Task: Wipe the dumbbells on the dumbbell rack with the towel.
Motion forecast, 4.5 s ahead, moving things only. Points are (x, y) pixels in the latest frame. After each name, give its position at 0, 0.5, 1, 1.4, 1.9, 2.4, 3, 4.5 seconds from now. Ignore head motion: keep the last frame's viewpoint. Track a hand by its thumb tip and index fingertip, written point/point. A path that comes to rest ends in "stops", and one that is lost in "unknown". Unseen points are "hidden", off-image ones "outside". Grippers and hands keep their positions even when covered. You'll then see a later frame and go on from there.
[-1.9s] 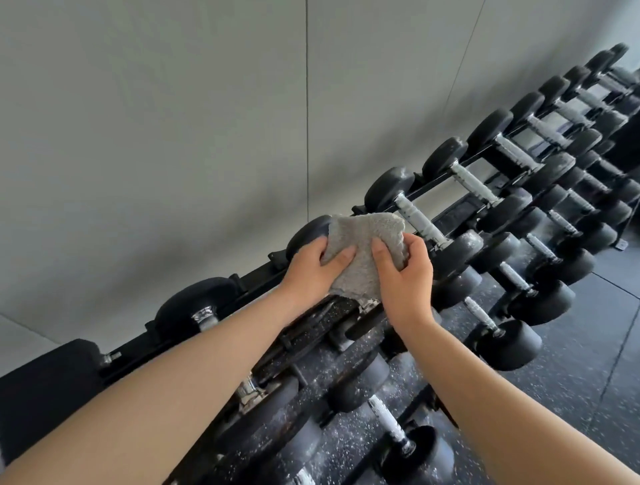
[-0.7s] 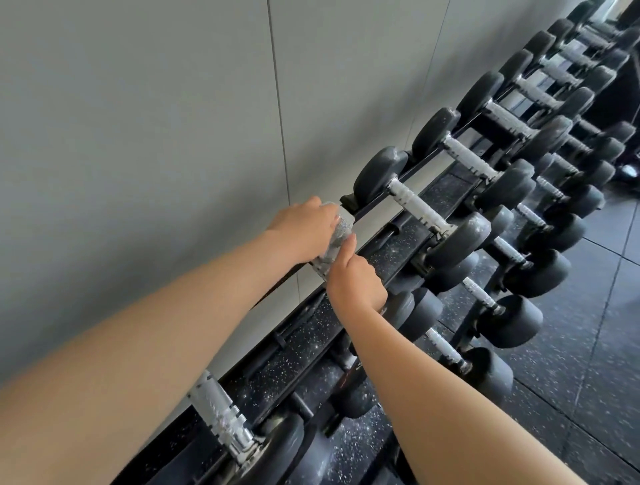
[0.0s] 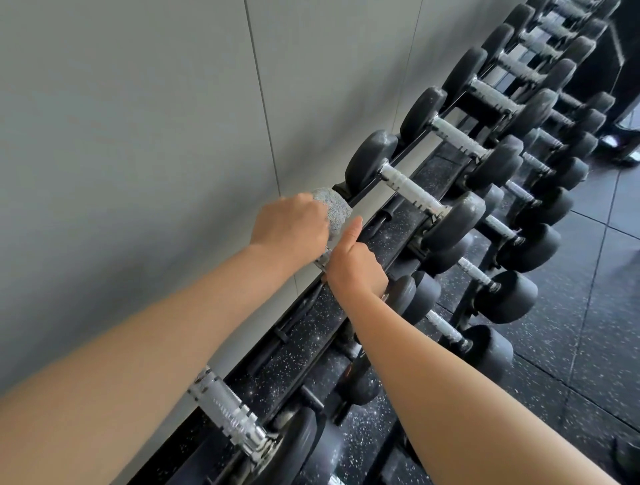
gray towel: (332, 215) (271, 215) (319, 210) (272, 213) (321, 209) (332, 212) (263, 224) (307, 233)
left hand: (320, 214)/(317, 208) (335, 210)/(328, 202) (319, 220)/(319, 195) (333, 210)/(329, 202) (309, 227)/(312, 192) (323, 212)/(323, 200) (326, 210)/(326, 205) (290, 209)/(290, 225)
right hand: (359, 222)/(345, 253) (353, 225)/(338, 258) (355, 220)/(334, 266) (359, 227)/(340, 258) (360, 232)/(341, 267) (353, 220)/(336, 267) (343, 222)/(334, 270) (299, 200)/(316, 221)

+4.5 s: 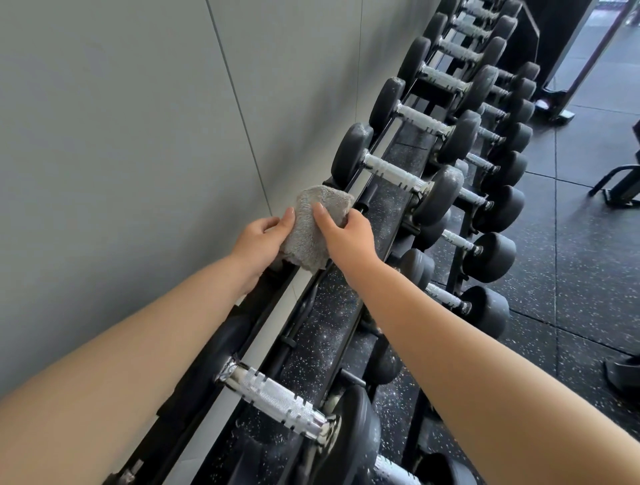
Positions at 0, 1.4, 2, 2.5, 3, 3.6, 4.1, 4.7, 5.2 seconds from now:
gray towel: (314, 228) (497, 206) (580, 237) outside (538, 195) (467, 173) (446, 184) (437, 171) (441, 172)
left hand: (295, 208)/(294, 225) (450, 170)/(461, 200) (543, 190)/(540, 228) (626, 251)/(585, 278) (535, 156)/(506, 174) (459, 163)/(450, 171) (440, 176)/(432, 192) (404, 160)/(399, 161) (417, 164)/(405, 174)
right hand: (305, 197)/(320, 216) (528, 141)/(509, 179) (603, 160)/(601, 203) outside (548, 162)/(550, 193) (469, 141)/(464, 155) (457, 153)/(449, 143) (424, 172)/(442, 149) (435, 158)/(434, 167)

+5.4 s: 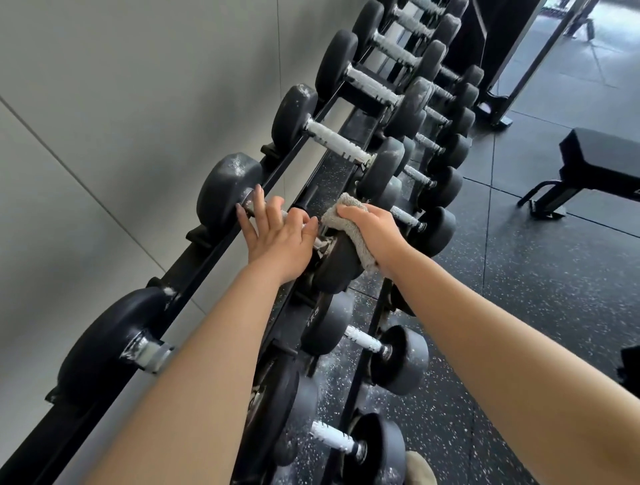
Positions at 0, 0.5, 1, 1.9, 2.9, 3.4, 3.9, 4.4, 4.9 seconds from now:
gray towel: (347, 224) (344, 237) (346, 234) (344, 236) (342, 245) (347, 233) (344, 233) (344, 249) (357, 242)
left hand: (315, 216)/(307, 221) (317, 217)/(306, 220) (310, 219)/(303, 220) (309, 219)/(305, 220) (307, 217)/(304, 217) (308, 219)/(302, 219) (307, 220)/(301, 224) (330, 189)/(322, 223) (349, 212)/(323, 225)
right hand: (336, 207)/(336, 218) (330, 221)/(327, 223) (331, 228)/(339, 210) (327, 237)/(360, 207) (325, 248)/(354, 218) (341, 215)/(339, 227) (336, 216)/(338, 229) (366, 216)/(358, 210) (364, 210)/(367, 217)

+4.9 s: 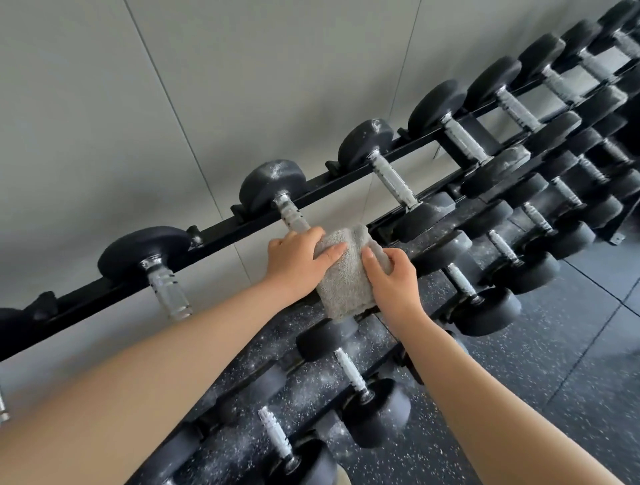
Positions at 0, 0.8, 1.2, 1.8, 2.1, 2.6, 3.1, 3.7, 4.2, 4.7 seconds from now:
gray towel: (347, 270) (280, 180) (261, 170) (293, 177) (310, 172) (294, 170) (316, 171) (277, 172) (313, 168) (267, 180)
left hand: (345, 239)/(326, 242) (267, 156)/(254, 162) (251, 142)/(236, 145) (301, 190)/(303, 173) (312, 169)/(306, 170) (299, 172)/(301, 165) (313, 168)/(303, 172) (284, 175)/(291, 164) (309, 164)/(299, 169) (276, 181)/(285, 169)
right hand: (365, 245)/(371, 253) (298, 151)/(307, 157) (285, 142)/(293, 153) (320, 198)/(334, 207) (320, 198)/(338, 203) (314, 200)/(310, 223) (316, 205)/(318, 216) (310, 179)/(308, 215) (306, 209)/(328, 182) (311, 202)/(317, 209)

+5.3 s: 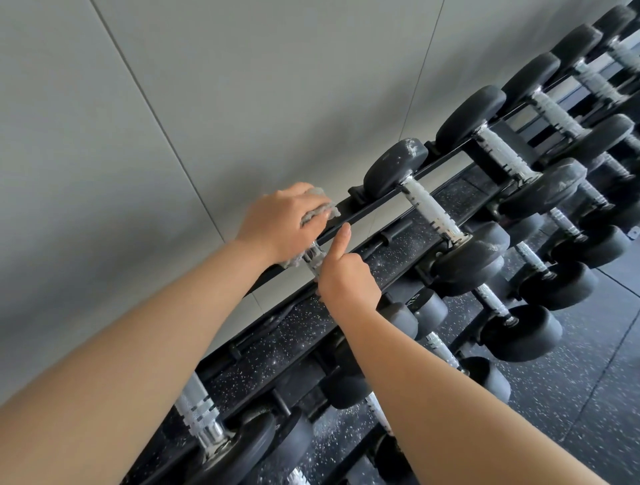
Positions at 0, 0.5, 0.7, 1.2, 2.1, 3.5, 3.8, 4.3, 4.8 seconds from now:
gray towel: (313, 213) (304, 218) (302, 213) (276, 241) (280, 260) (470, 265) (502, 250) (485, 224) (480, 227)
left hand: (329, 209)/(330, 202) (315, 220)/(317, 205) (333, 202)/(333, 197) (283, 240)/(285, 215) (304, 229)/(269, 207) (461, 232)/(446, 234) (485, 219)/(472, 223) (463, 215)/(448, 214) (459, 199)/(424, 205)
right hand: (346, 230)/(328, 276) (343, 234)/(329, 258) (346, 235)/(333, 255) (347, 236)/(340, 253) (287, 240)/(314, 276) (520, 247)/(502, 263) (556, 237)/(535, 247) (475, 224)/(482, 209) (462, 228)/(470, 214)

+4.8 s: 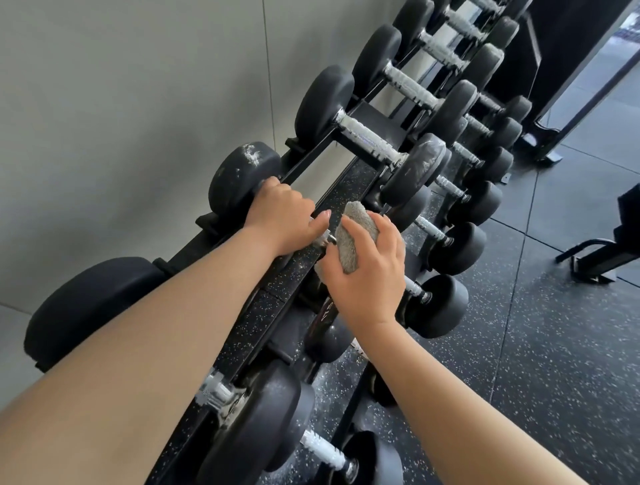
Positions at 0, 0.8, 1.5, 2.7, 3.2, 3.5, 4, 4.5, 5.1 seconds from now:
gray towel: (352, 235) (353, 227) (361, 242) (353, 255) (358, 229) (354, 247) (361, 243) (368, 250) (374, 237)
left hand: (327, 204)/(295, 217) (327, 214)/(304, 225) (330, 214)/(310, 222) (330, 221)/(322, 224) (328, 220)/(320, 224) (329, 221)/(321, 224) (328, 221)/(320, 224) (335, 227)/(332, 221) (366, 222)/(357, 230)
right hand: (332, 242)/(340, 221) (348, 220)/(344, 203) (347, 216)/(341, 221) (322, 269)/(353, 235) (354, 223)/(356, 205) (326, 261)/(355, 227) (354, 218)/(349, 228) (375, 223)/(365, 214) (372, 212)/(366, 223)

